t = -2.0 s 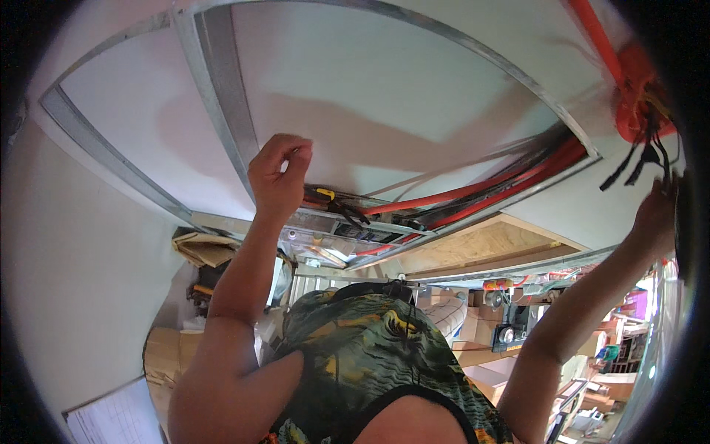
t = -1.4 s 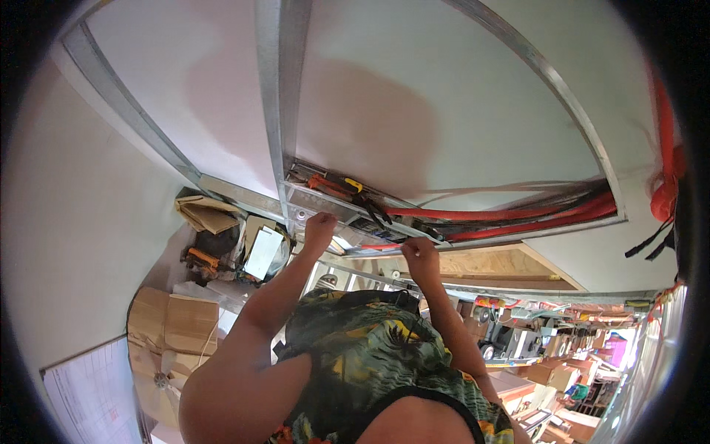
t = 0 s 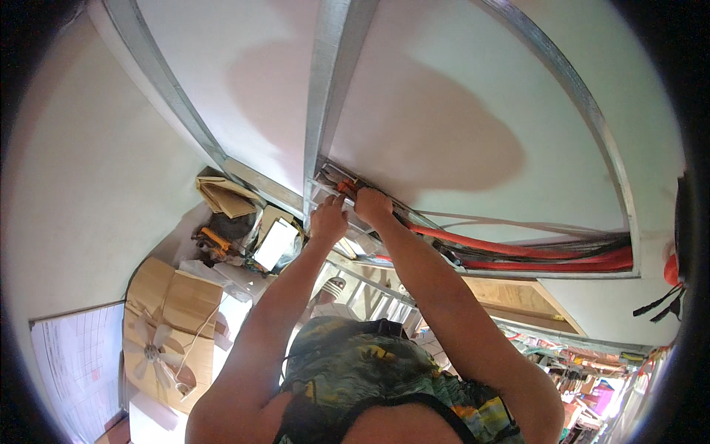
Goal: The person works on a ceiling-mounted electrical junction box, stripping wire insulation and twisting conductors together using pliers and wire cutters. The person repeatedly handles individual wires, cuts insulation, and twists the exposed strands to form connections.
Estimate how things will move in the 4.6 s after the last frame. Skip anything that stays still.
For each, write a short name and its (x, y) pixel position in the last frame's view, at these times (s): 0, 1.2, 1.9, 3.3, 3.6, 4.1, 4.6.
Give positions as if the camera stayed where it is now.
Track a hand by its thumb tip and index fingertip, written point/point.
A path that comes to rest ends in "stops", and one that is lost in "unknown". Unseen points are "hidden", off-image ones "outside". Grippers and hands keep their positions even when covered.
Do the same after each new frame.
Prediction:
orange-handled combination pliers: (345, 186) (347, 171) (328, 213) (446, 285) (475, 290) (525, 311) (595, 338)
black-handled diagonal wire cutters: hidden hidden (400, 228) (558, 334) (568, 358) (571, 378) (587, 390)
left hand: (344, 213)/(340, 193) (362, 177)/(358, 167) (332, 229)/(342, 211) (411, 303)/(419, 302) (433, 299)/(445, 301) (486, 315)/(500, 320) (557, 346)/(572, 339)
right hand: (359, 203)/(362, 204) (362, 191)/(362, 187) (393, 241)/(409, 224) (536, 344)/(531, 332) (550, 364)/(542, 352) (551, 385)/(546, 366) (550, 383)/(566, 372)

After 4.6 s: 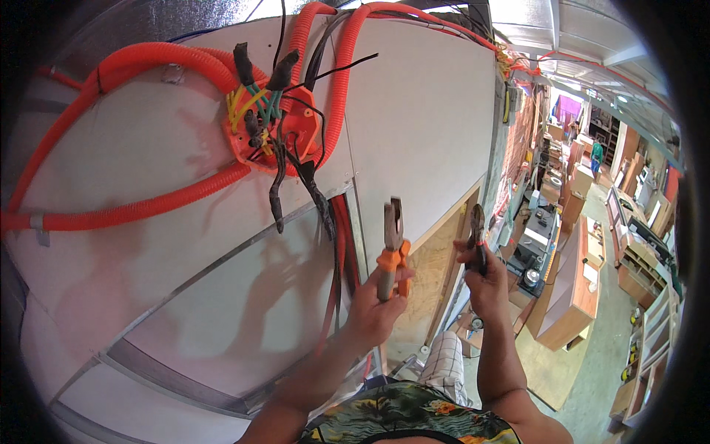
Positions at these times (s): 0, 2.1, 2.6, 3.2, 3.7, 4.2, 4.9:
orange-handled combination pliers: (393, 255) (374, 168) (376, 172) (373, 188) (374, 181) (369, 191) (377, 187)
black-handled diagonal wire cutters: (477, 236) (430, 94) (409, 70) (387, 67) (403, 95) (400, 88) (406, 155)
thin black insulated wire: (335, 70) (331, 94) (333, 98) (336, 107) (334, 106) (337, 109) (344, 111)
left hand: (401, 296)/(407, 269) (397, 220)/(405, 183) (396, 226)/(403, 190) (383, 249)/(397, 207) (392, 237)/(399, 202) (379, 253)/(393, 213) (389, 239)/(391, 215)
right hand: (469, 277)/(460, 258) (463, 110)/(446, 90) (432, 58)/(419, 44) (404, 43)/(401, 25) (422, 93)/(416, 86) (411, 82)/(408, 73) (423, 193)/(416, 172)

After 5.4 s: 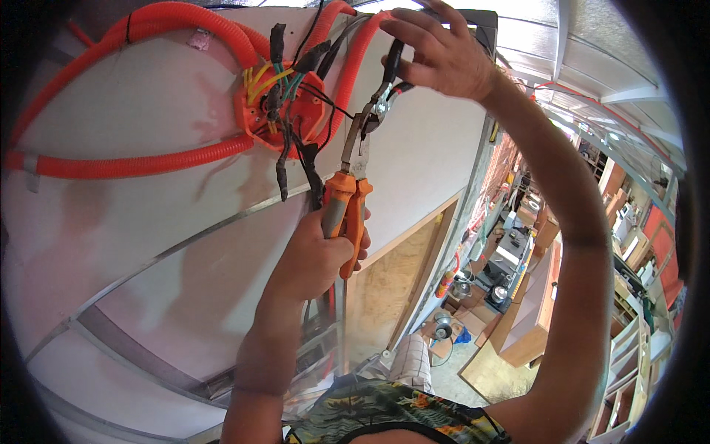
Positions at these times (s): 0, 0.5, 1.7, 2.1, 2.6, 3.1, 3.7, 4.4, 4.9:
orange-handled combination pliers: (348, 189) (348, 187) (344, 192) (367, 186) (359, 189) (361, 188) (375, 176) (381, 169) (353, 190)
black-handled diagonal wire cutters: (388, 87) (395, 86) (388, 95) (394, 145) (392, 141) (387, 139) (391, 130) (391, 125) (380, 139)
left hand: (346, 245)/(365, 219) (341, 249)/(364, 215) (337, 255)/(362, 221) (376, 236)/(381, 211) (368, 243)/(380, 212) (368, 245)/(386, 212) (387, 230)/(409, 195) (404, 216)/(420, 183) (357, 245)/(391, 208)
right hand: (409, 69)/(417, 64) (420, 71)/(424, 68) (408, 71)/(404, 66) (409, 177)/(407, 164) (407, 168)/(402, 154) (405, 175)/(396, 153) (390, 169)/(392, 138) (378, 162)/(388, 141) (393, 177)/(388, 152)

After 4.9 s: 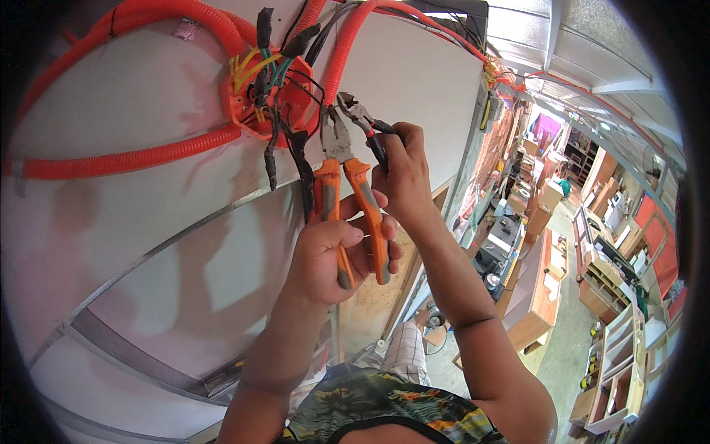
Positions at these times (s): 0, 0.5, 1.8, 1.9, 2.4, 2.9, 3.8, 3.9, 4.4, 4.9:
orange-handled combination pliers: (343, 178) (359, 171) (349, 179) (341, 182) (340, 183) (341, 182) (355, 170) (348, 172) (322, 185) (327, 187)
black-handled diagonal wire cutters: (369, 127) (375, 126) (387, 138) (395, 144) (395, 153) (388, 150) (493, 203) (491, 213) (407, 138) (396, 132)
left hand: (348, 234)/(382, 196) (373, 225)/(394, 190) (374, 227)/(383, 196) (365, 226)/(371, 198) (365, 226)/(365, 195) (365, 227)/(367, 196) (379, 214)/(376, 184) (376, 214)/(373, 184) (338, 221)/(337, 199) (341, 220)/(336, 197)
right hand: (383, 165)/(377, 139) (374, 168)/(376, 136) (403, 179)/(385, 137) (415, 189)/(392, 147) (417, 198)/(398, 166) (415, 192)/(391, 162) (487, 243)/(483, 230) (482, 253)/(478, 236) (463, 161)/(440, 146) (453, 142)/(435, 128)

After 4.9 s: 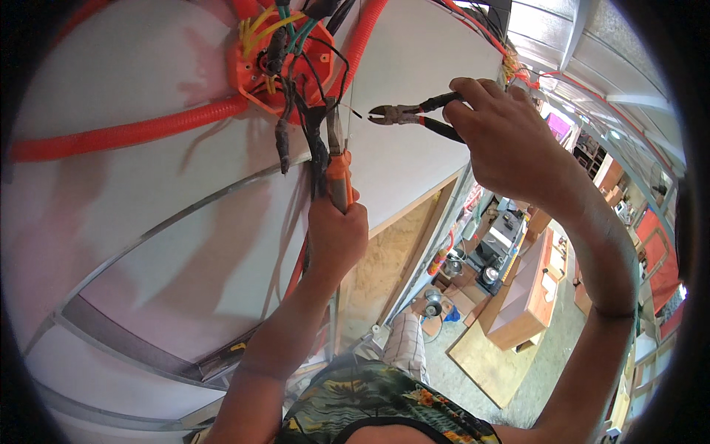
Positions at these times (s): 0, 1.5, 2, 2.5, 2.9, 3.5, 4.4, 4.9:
orange-handled combination pliers: (338, 169) (352, 163) stops
black-handled diagonal wire cutters: (420, 114) (433, 127) (426, 126) (425, 126) (424, 124) (421, 122) (430, 155) (518, 201)
left hand: (352, 205)/(347, 179) (373, 210)/(374, 174) (370, 209)/(372, 170) (372, 205)/(374, 170) (368, 208)/(371, 171) (366, 204)/(368, 170) (369, 201)/(369, 172) (374, 209)/(373, 175)
right hand: (481, 132)/(463, 115) (481, 164)/(454, 134) (472, 158)/(454, 147) (477, 161)/(456, 145) (479, 156)/(458, 142) (482, 149)/(460, 140) (471, 201)/(457, 196) (533, 239)/(523, 223)

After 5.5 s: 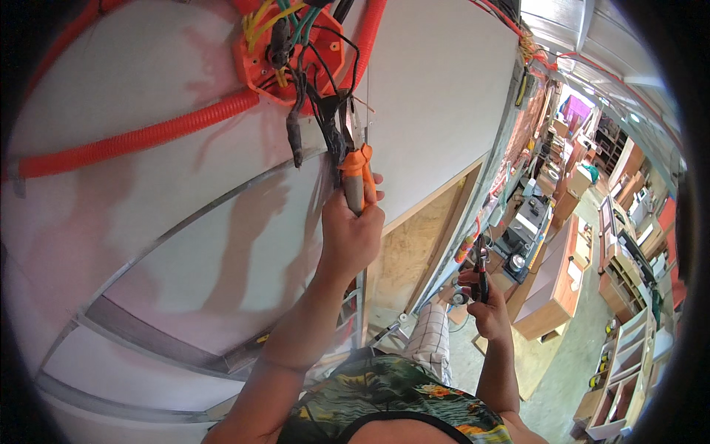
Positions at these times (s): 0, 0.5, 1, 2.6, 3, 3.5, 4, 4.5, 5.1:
orange-handled combination pliers: (355, 163) (416, 101) (405, 22) (343, 325) (276, 362) (265, 339) (267, 341) (255, 346) (252, 347)
black-handled diagonal wire cutters: (481, 270) (493, 269) (501, 280) (418, 314) (339, 327) (338, 308) (337, 301) (333, 304) (329, 311)
thin black insulated wire: (356, 58) (373, 32) outside hidden hidden hidden (387, 25) hidden hidden
left hand: (370, 208)/(377, 184) (437, 164)/(448, 134) (444, 76)/(448, 49) (345, 344)/(342, 336) (286, 378)/(278, 374) (262, 352)/(259, 339) (260, 353)/(253, 345) stops
right hand: (473, 309)/(464, 278) (477, 310)/(473, 278) (486, 317)/(484, 285) (424, 331)/(421, 330) (350, 334)/(350, 328) (341, 324)/(341, 319) (325, 325)/(324, 316) (330, 322)/(328, 316) (332, 324)/(333, 310)

